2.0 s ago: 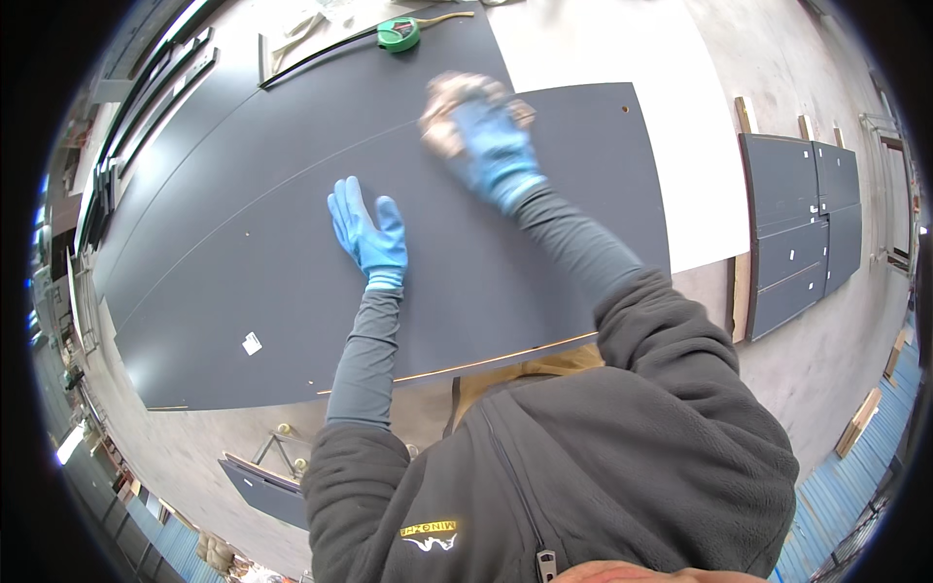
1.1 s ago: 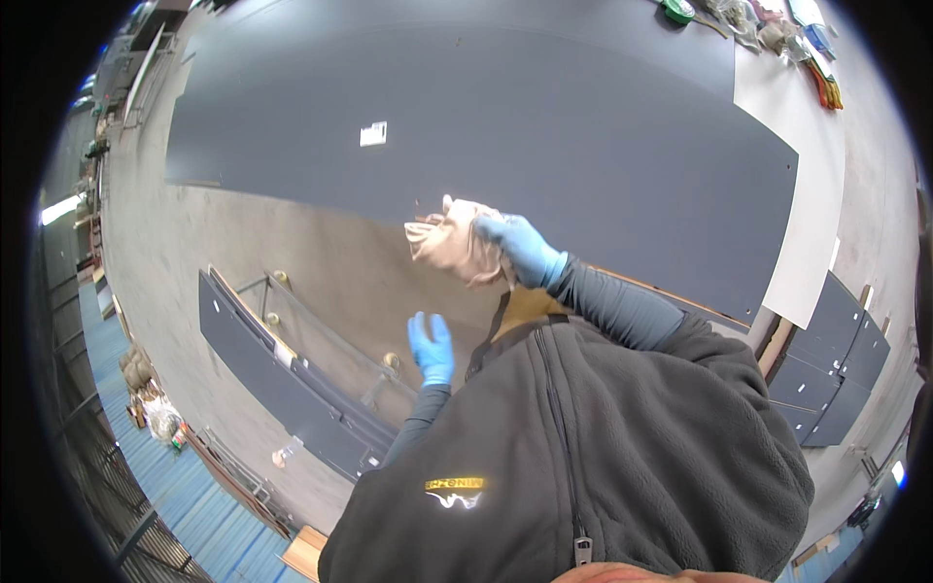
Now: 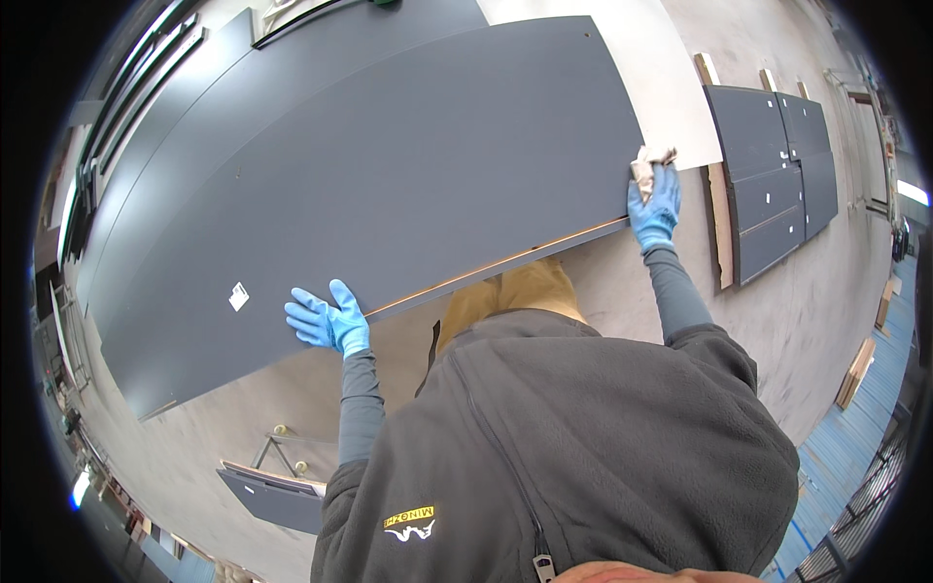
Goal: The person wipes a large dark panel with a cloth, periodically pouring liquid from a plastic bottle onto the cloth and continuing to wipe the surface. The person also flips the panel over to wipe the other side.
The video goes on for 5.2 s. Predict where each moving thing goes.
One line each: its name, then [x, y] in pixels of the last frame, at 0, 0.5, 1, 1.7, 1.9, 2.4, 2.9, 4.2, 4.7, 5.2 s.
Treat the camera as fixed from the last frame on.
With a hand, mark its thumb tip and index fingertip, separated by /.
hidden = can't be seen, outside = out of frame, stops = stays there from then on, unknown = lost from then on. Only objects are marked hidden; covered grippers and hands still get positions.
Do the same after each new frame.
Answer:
beige cloth rag: [650, 171] [513, 185] [384, 250] [420, 208] [532, 61] [648, 160] [677, 101] [532, 78] [468, 83] [518, 97]
left hand: [335, 282]/[293, 292] [331, 282]/[290, 289] [327, 287]/[286, 294] [324, 291]/[285, 298] [322, 295]/[284, 302] [315, 301]/[279, 307] [312, 304]/[276, 308] [512, 54]/[509, 53] [430, 42]/[380, 27] outside
right hand: [633, 175]/[656, 152] [531, 216]/[523, 187] [407, 257]/[384, 232] [433, 223]/[406, 202] [527, 74]/[520, 67] [662, 174]/[654, 145] [667, 125]/[676, 103] [559, 77]/[538, 67] [494, 69]/[468, 61] [542, 91]/[525, 83]

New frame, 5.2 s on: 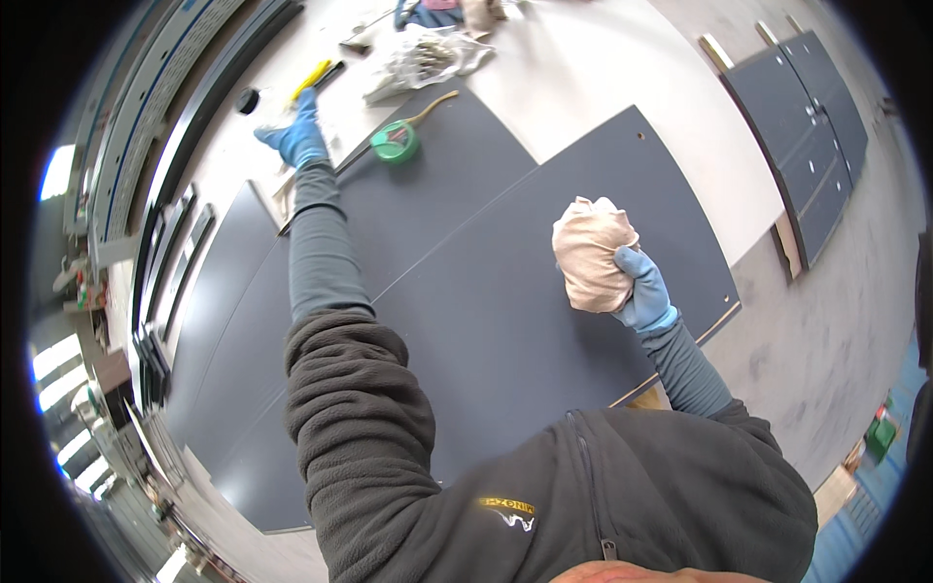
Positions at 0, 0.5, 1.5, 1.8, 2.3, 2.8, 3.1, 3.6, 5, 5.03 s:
beige cloth rag: [593, 254] [595, 237] [639, 315] [639, 313] [623, 315] [599, 315] [597, 314] [602, 320] [601, 298] [605, 286]
clear plastic bottle with black cap: [277, 121] [347, 169] [627, 428] [639, 426] [608, 425] [600, 425] [602, 425] [573, 422] [579, 416] [570, 413]
left hand: [312, 92]/[254, 133] [310, 156]/[311, 127] [622, 390]/[629, 386] [635, 386]/[643, 392] [598, 383]/[610, 390] [590, 387]/[602, 388] [592, 391]/[602, 389] [558, 385]/[573, 388] [590, 388]/[579, 386] [579, 386]/[566, 378]
right hand: [619, 248]/[593, 225] [617, 233]/[597, 206] [659, 296]/[620, 289] [654, 294]/[619, 285] [638, 295]/[603, 287] [612, 296]/[580, 288] [611, 294]/[578, 286] [611, 303]/[580, 298] [615, 273]/[583, 268] [621, 260]/[590, 252]

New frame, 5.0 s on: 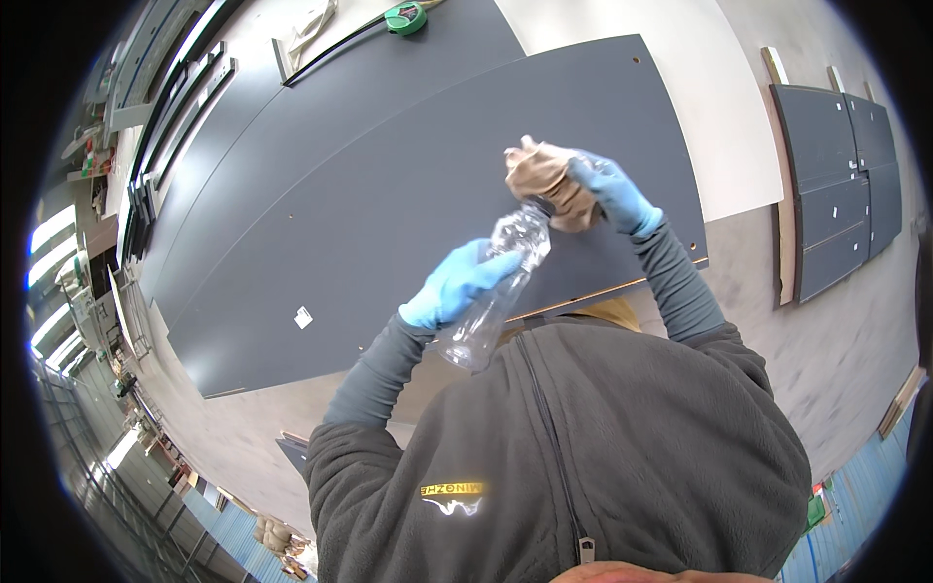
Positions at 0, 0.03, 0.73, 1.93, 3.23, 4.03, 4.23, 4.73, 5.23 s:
beige cloth rag: [551, 182] [557, 171] [368, 165] [674, 229] [406, 300] [677, 258] [680, 261] [665, 259] [511, 305]
clear plastic bottle with black cap: [494, 289] [484, 279] [284, 99] [299, 95] stops
left hand: [511, 260]/[507, 267] [499, 253]/[496, 252] [298, 83]/[268, 88] [324, 140]/[289, 149] [342, 358]/[366, 348] [332, 346]/[354, 330] [331, 346]/[353, 330] [334, 346]/[357, 331] [341, 360]/[370, 343]
right hand: [568, 157]/[542, 153] [576, 146]/[552, 139] [378, 185]/[368, 165] [663, 245]/[670, 221] [421, 322]/[406, 314] [644, 267]/[662, 253] [654, 266]/[677, 253] [637, 271]/[657, 254] [503, 331]/[494, 301]

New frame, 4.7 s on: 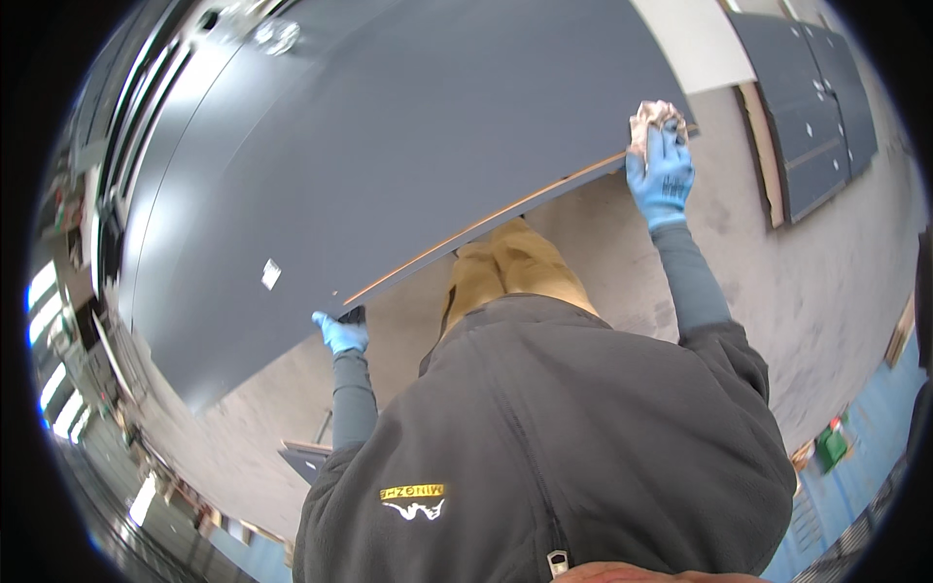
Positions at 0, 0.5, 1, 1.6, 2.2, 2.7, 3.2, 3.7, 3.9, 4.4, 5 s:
beige cloth rag: [656, 130] [499, 192] [280, 339] [235, 377] [197, 410] [192, 432] [202, 353] [188, 395] [191, 406] [208, 393] [191, 355]
left hand: [311, 312]/[335, 294] [321, 326]/[351, 305] [302, 403]/[326, 385] [279, 425]/[297, 412] [286, 447]/[298, 437] [271, 447]/[283, 440] [247, 425]/[260, 421] [226, 422]/[239, 417] [232, 427]/[245, 426] [204, 404]/[215, 397] [199, 405]/[208, 395]
right hand: [629, 147]/[645, 127] [494, 233]/[479, 191] [300, 355]/[276, 350] [254, 389]/[237, 388] [205, 412]/[198, 415] [188, 433]/[187, 426] [206, 353]/[193, 343] [194, 404]/[186, 399] [192, 412]/[189, 406] [205, 387]/[203, 384] [189, 349]/[186, 345]

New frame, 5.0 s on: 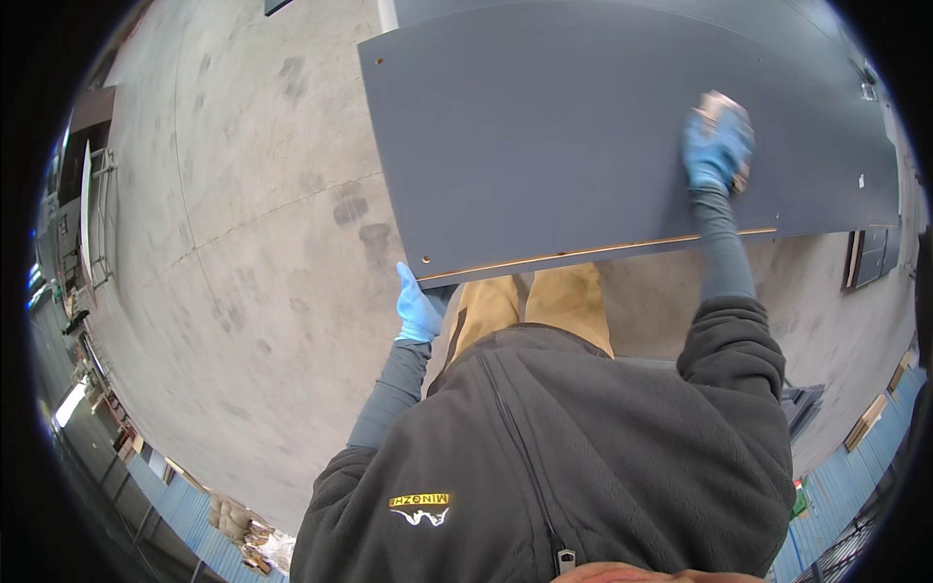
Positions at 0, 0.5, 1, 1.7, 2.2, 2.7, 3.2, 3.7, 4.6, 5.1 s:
beige cloth rag: [722, 128] [344, 269] [790, 192] [401, 166] [724, 134] [670, 109] [741, 151] [395, 122] [804, 212] [465, 27]
left hand: [397, 261]/[429, 246] [415, 276]/[444, 258] [408, 257]/[437, 246] [402, 261]/[428, 250] [397, 260]/[420, 248] [397, 260]/[420, 248] [397, 259]/[420, 248] [398, 262]/[420, 248] [379, 265]/[402, 257] [412, 267]/[438, 261]
right hand: [691, 113]/[710, 104] [347, 261]/[341, 248] [783, 180]/[788, 172] [377, 199]/[368, 156] [696, 128]/[722, 108] [629, 123]/[670, 83] [709, 141]/[748, 130] [378, 149]/[369, 108] [792, 202]/[805, 200] [446, 45]/[445, 21]

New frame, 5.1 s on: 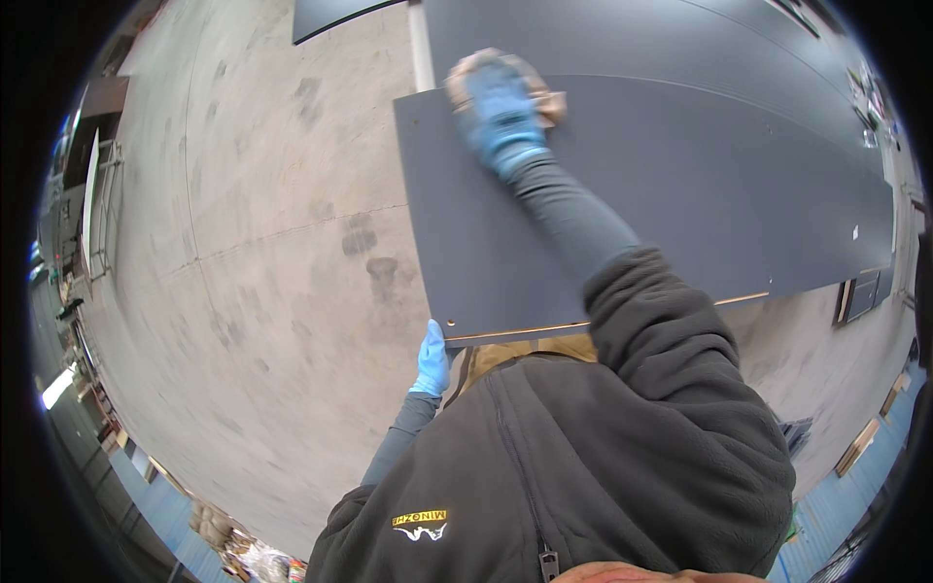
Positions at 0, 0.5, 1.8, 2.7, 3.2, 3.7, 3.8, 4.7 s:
beige cloth rag: [499, 90] [417, 102] [355, 329] [778, 174] [828, 273] [606, 118] [676, 99] [773, 222]
left hand: [430, 321]/[453, 314] [451, 323]/[471, 315] [351, 357]/[384, 331] [370, 310]/[372, 307] [361, 302]/[372, 297] [440, 312]/[406, 297] [504, 285]/[453, 261] [810, 241]/[780, 193]
right hand: [478, 107]/[479, 82] [397, 140]/[380, 111] [361, 322]/[353, 307] [764, 163]/[775, 160] [820, 276]/[825, 271] [581, 145]/[587, 109] [660, 111]/[666, 84] [764, 242]/[775, 224]

